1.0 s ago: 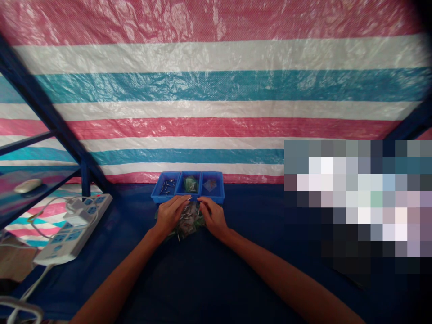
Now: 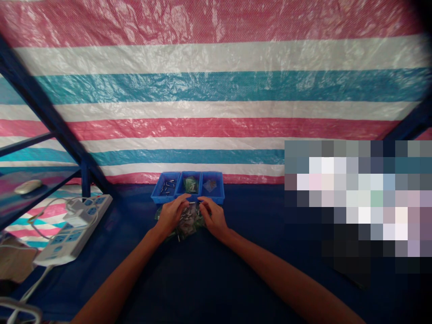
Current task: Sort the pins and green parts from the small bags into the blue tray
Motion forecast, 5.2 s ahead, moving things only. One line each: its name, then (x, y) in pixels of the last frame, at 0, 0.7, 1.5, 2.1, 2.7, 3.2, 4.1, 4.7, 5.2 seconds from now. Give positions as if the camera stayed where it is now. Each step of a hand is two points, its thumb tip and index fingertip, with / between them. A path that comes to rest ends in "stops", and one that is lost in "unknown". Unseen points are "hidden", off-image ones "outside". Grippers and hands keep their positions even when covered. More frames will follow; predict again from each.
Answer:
left hand: (187, 203)/(190, 197) (188, 205)/(191, 198) (191, 206)/(192, 205) (189, 206)/(191, 206) (182, 200)/(182, 200) (163, 186)/(159, 179) (176, 229)/(172, 207) (173, 227)/(169, 204) (186, 210)/(184, 198)
right hand: (202, 207)/(198, 200) (198, 209)/(194, 208) (203, 204)/(199, 209) (200, 207)/(198, 206) (203, 205)/(197, 206) (202, 205)/(197, 207) (191, 224)/(196, 206) (204, 213)/(203, 207) (207, 215)/(211, 213)

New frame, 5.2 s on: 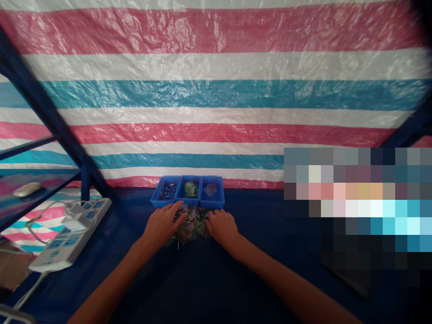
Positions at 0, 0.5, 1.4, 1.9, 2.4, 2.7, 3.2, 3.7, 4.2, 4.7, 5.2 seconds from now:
small clear bag with green part: hidden hidden (194, 199) (194, 208) (194, 207) (193, 211) (192, 211) (194, 211) (191, 206) (193, 212) (195, 210)
left hand: (186, 214)/(184, 203) (191, 207)/(191, 198) (192, 201)/(191, 194) (190, 209)/(190, 211) (192, 211)/(192, 208) (191, 212)/(193, 209) (190, 209)/(189, 200) (189, 208)/(192, 209) (187, 205)/(185, 199) (188, 204)/(191, 210) (193, 212)/(193, 215)
right hand: (207, 220)/(211, 218) (209, 224)/(210, 218) (202, 200)/(200, 202) (201, 207)/(198, 205) (200, 212)/(197, 211) (198, 215)/(196, 214) (203, 214)/(196, 207) (201, 212)/(199, 212) (204, 212)/(199, 203) (201, 214)/(198, 213) (202, 213)/(199, 208)

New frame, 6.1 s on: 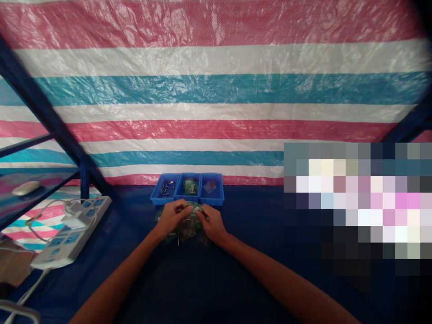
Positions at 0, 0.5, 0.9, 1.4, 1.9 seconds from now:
left hand: (192, 209)/(188, 214) (190, 204)/(186, 198) (191, 209)/(191, 207) (191, 207)/(189, 204) (184, 200)/(191, 206)
right hand: (197, 212)/(201, 221) (200, 212)/(195, 208) (199, 210)/(197, 212) (199, 213)/(195, 206) (201, 211)/(198, 211)

